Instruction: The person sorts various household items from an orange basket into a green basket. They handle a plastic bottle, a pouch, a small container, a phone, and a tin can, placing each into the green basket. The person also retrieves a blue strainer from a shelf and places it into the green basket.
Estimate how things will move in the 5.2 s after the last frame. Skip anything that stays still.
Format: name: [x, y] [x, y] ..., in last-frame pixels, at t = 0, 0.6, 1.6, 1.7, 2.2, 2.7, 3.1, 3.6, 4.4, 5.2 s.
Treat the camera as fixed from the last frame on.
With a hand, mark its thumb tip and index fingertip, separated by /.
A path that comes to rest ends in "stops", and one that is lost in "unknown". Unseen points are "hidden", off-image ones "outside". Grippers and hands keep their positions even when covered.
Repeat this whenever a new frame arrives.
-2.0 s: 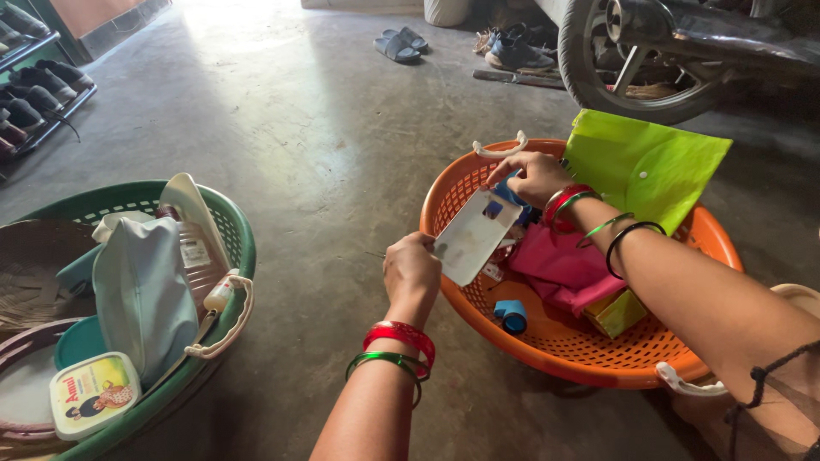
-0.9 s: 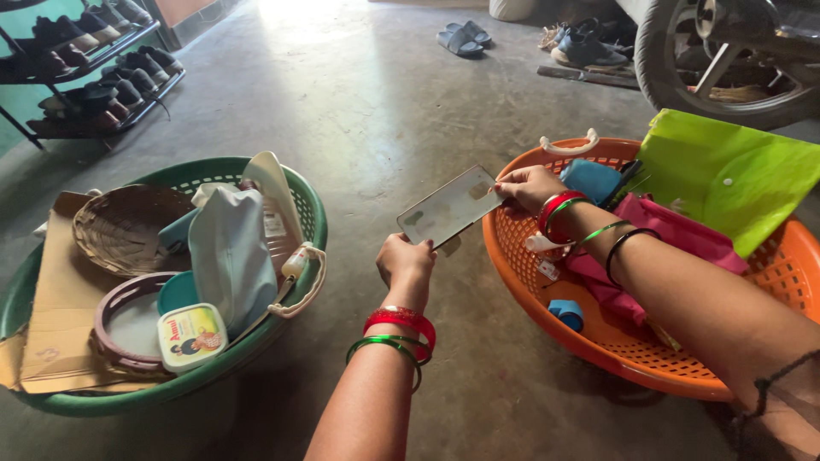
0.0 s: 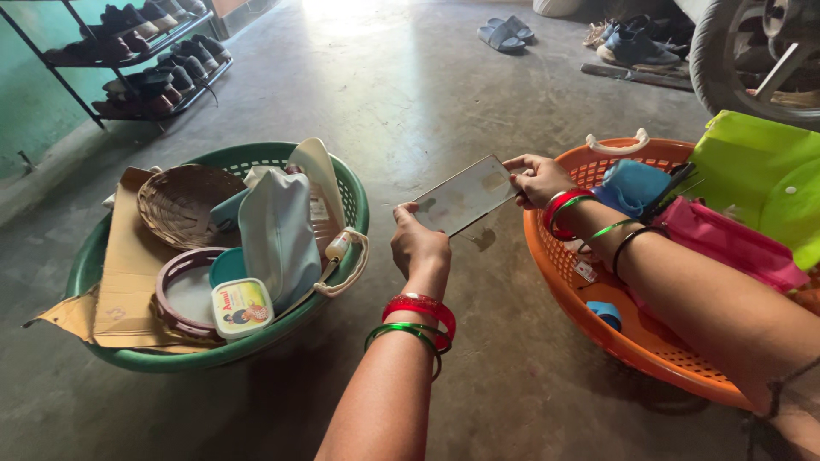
translucent phone case: [463, 197] [470, 207] [401, 194] [388, 194] [300, 213] [171, 224] stops
green plastic basket: [220, 256] [220, 256] [220, 256] [220, 256] [220, 256] [220, 256] [220, 256] [230, 249] [203, 231] [197, 230]
left hand: [435, 236]/[415, 212] [431, 218]/[421, 213] [375, 225]/[367, 238] [360, 225]/[357, 236] [277, 259]/[273, 262] [271, 308]/[221, 272] [290, 299]/[311, 244] [270, 315]/[292, 274] [264, 308]/[263, 285] [377, 280]/[383, 234]
right hand: [511, 175]/[504, 169] [505, 173]/[495, 169] [415, 208]/[423, 202] [401, 207]/[411, 199] [308, 229]/[321, 221] [306, 217]/[306, 201] [368, 224]/[392, 213] [348, 244]/[364, 229] [319, 245]/[317, 244] [418, 242]/[413, 223]

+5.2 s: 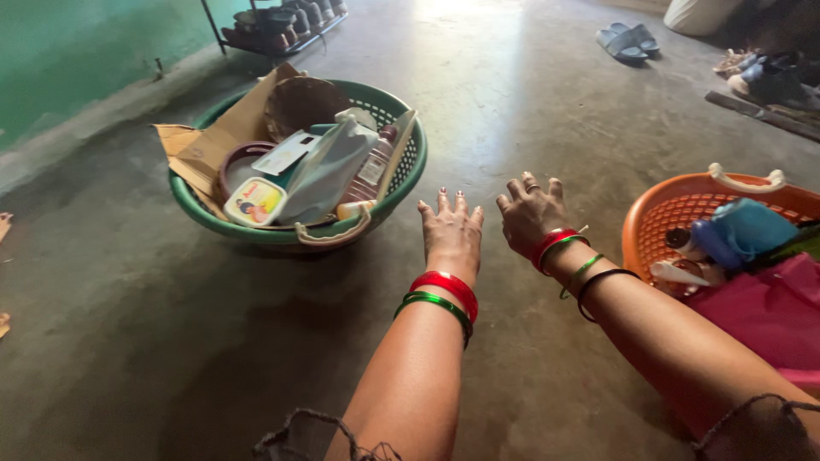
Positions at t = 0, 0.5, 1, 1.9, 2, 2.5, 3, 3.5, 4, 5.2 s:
small blue bottle with dark cap: hidden hidden [681, 345] [681, 345] [681, 345] [670, 336] [649, 277] [669, 229] [640, 229] [434, 178]
left hand: [464, 246]/[479, 205] [532, 247]/[552, 212] [581, 265]/[622, 234] [684, 327]/[699, 305] [687, 328]/[703, 307] [686, 329]/[691, 299] [623, 285]/[631, 246] [633, 279]/[631, 214] [631, 262]/[636, 208] [432, 174]/[407, 173]
right hand: [509, 221]/[508, 202] [581, 241]/[580, 223] [648, 244]/[657, 228] [672, 330]/[679, 322] [666, 337]/[668, 325] [640, 343]/[655, 336] [630, 274]/[624, 274] [671, 208]/[647, 230] [661, 193]/[627, 242] [465, 180]/[454, 175]

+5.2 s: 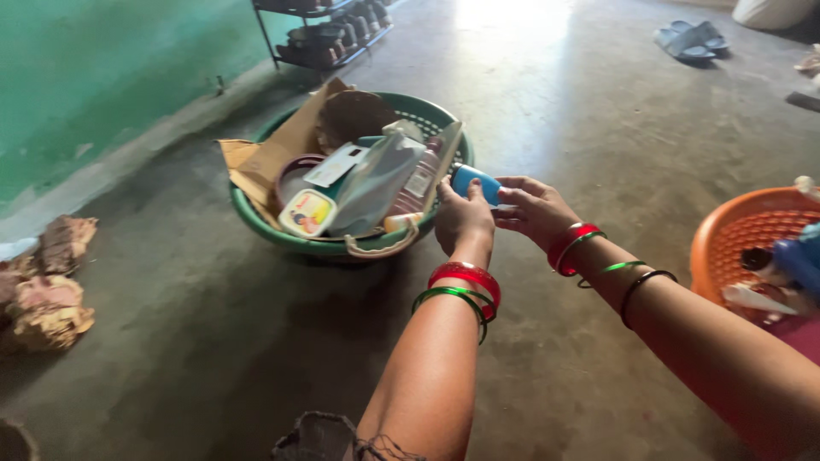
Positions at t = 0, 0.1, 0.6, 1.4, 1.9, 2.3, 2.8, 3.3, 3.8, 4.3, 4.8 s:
small blue bottle with dark cap: [477, 186] [469, 185] [446, 193] [452, 173] [413, 196] stops
left hand: [474, 182]/[450, 180] [453, 187]/[442, 185] [419, 197]/[414, 201] [416, 250]/[416, 217] [417, 247]/[413, 224] [449, 223]/[458, 188] [462, 238]/[458, 199] [634, 139]/[600, 108] outside unknown
right hand: [508, 188]/[497, 183] [498, 175]/[490, 178] [466, 170]/[461, 184] [469, 155]/[470, 164] [484, 167]/[479, 169] [508, 164]/[502, 166] [556, 146]/[546, 146] [696, 89]/[678, 95] outside unknown

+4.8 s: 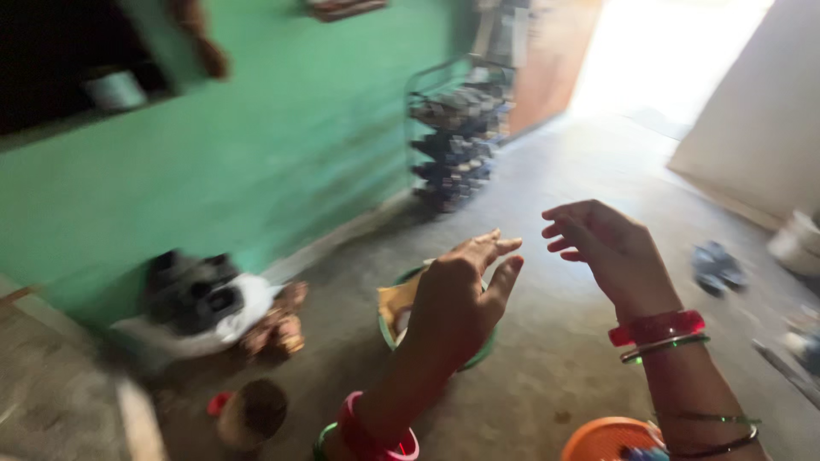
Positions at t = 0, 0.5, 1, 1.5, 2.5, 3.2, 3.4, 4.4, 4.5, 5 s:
teal and white tin can: [115, 90] [115, 90] [115, 90] [115, 90] [115, 90] [115, 90] [159, 79] [175, 80] [175, 76] [157, 53]
left hand: [517, 259]/[515, 240] [181, 314]/[196, 269] outside outside [90, 85]/[89, 81] [115, 71]/[134, 88] [121, 77]/[139, 96] [170, 90]/[180, 105] [176, 89]/[185, 102] [162, 81]/[176, 98]
right hand: [566, 219]/[550, 216] [288, 216]/[276, 220] [29, 237]/[42, 242] [137, 128]/[139, 136] [187, 78]/[185, 84] [196, 107]/[191, 92] [197, 115]/[191, 97] [206, 107]/[210, 101] [206, 101]/[211, 99] [205, 80]/[211, 82]

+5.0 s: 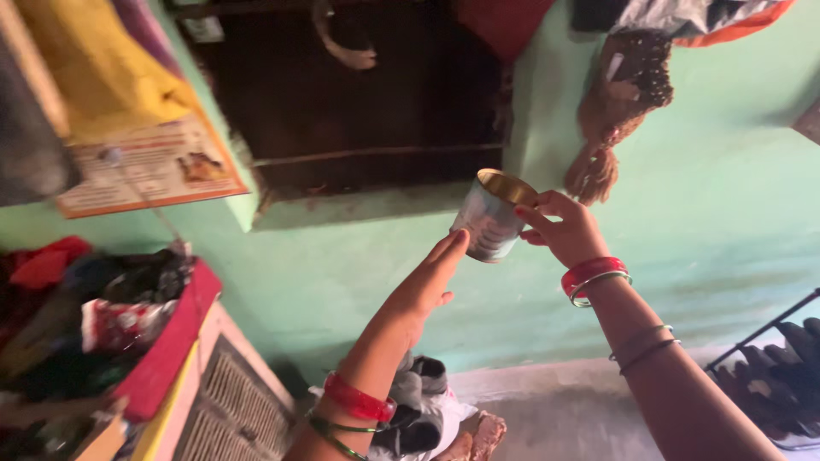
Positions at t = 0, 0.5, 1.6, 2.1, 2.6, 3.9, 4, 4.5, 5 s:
teal and white tin can: [492, 215] [370, 283] outside outside outside outside outside outside outside
left hand: [459, 232]/[459, 232] [313, 294]/[334, 276] outside/[468, 442] outside outside outside outside outside outside
right hand: [521, 211]/[526, 209] [422, 271]/[425, 264] outside/[599, 426] outside outside outside outside outside outside

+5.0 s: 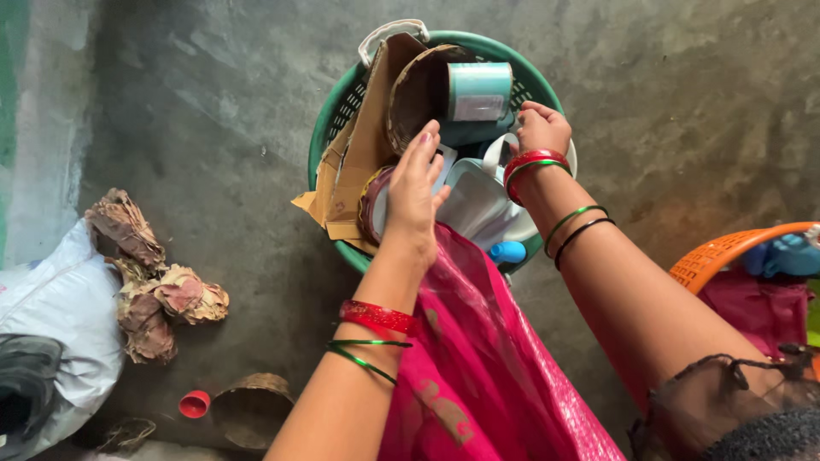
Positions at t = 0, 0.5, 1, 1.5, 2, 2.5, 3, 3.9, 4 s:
left hand: [423, 138]/[434, 124] [375, 223]/[388, 178] outside unknown
right hand: [527, 115]/[525, 103] [547, 125]/[540, 111] [696, 284]/[666, 239] unknown

